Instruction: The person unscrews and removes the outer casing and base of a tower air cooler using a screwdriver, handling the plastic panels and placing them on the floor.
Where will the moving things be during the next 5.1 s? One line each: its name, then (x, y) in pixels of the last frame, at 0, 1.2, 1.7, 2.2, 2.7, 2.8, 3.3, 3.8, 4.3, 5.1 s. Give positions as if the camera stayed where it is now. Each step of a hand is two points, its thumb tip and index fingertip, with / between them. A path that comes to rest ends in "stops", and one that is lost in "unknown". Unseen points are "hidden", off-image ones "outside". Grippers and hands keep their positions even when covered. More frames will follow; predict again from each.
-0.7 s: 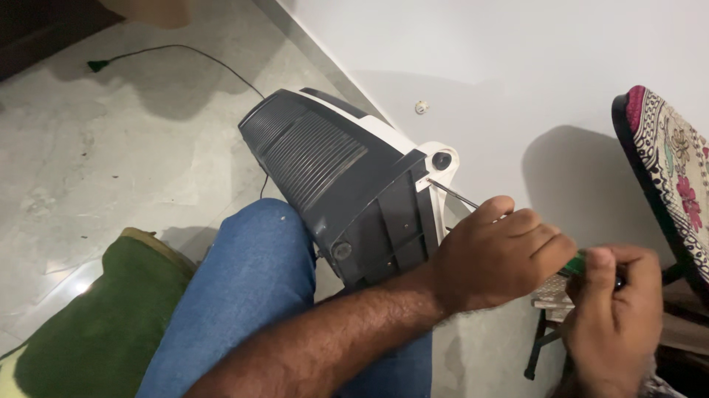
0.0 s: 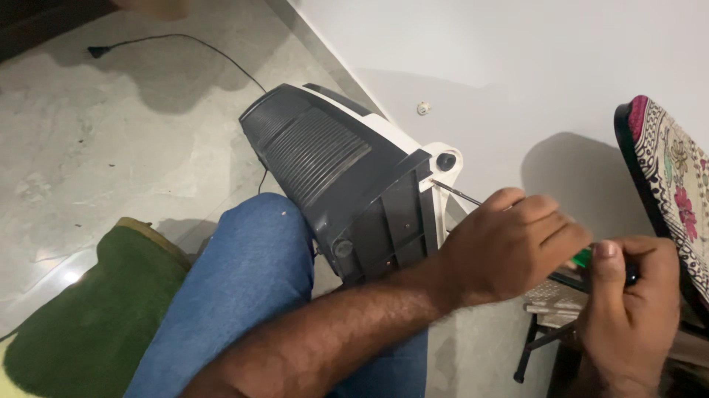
green-handled screwdriver: (580, 259) (571, 262) (548, 252) (553, 249) (547, 253) (546, 248) (541, 243) (544, 240) (552, 241) (551, 253)
left hand: (576, 255)/(579, 235) (568, 255)/(568, 238) (547, 253)/(558, 238) (549, 257)/(577, 231) (532, 252)/(553, 239) (535, 251)/(551, 236) (540, 243)/(545, 234) (534, 236)/(550, 225) (545, 237)/(554, 226) (551, 246)/(556, 233)
right hand: (607, 247)/(614, 257) (590, 245)/(592, 249) (561, 245)/(570, 245) (559, 249)/(570, 246) (571, 250)/(570, 249) (574, 247)/(582, 246) (564, 240)/(578, 243) (555, 239)/(579, 240) (577, 237)/(583, 243) (567, 243)/(583, 248)

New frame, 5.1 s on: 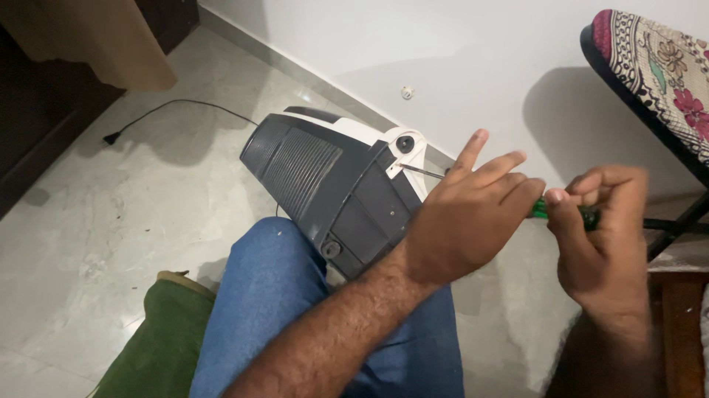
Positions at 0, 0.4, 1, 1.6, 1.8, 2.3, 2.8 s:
green-handled screwdriver: (538, 208) (546, 212) (537, 218) (556, 236) (525, 249) (471, 267) (453, 259)
grey and white tower air cooler: (335, 189) (335, 189) (335, 189) (341, 204) (341, 206) (352, 209) (351, 209)
left hand: (532, 203)/(534, 188) (536, 212)/(540, 189) (521, 223)/(536, 189) (387, 176)/(386, 168) (388, 175)/(387, 170) stops
right hand: (555, 192)/(577, 191) (569, 195)/(585, 194) (563, 212)/(567, 211) (594, 250)/(623, 259) (566, 257)/(587, 257) (508, 266)/(522, 262) (491, 255)/(495, 253)

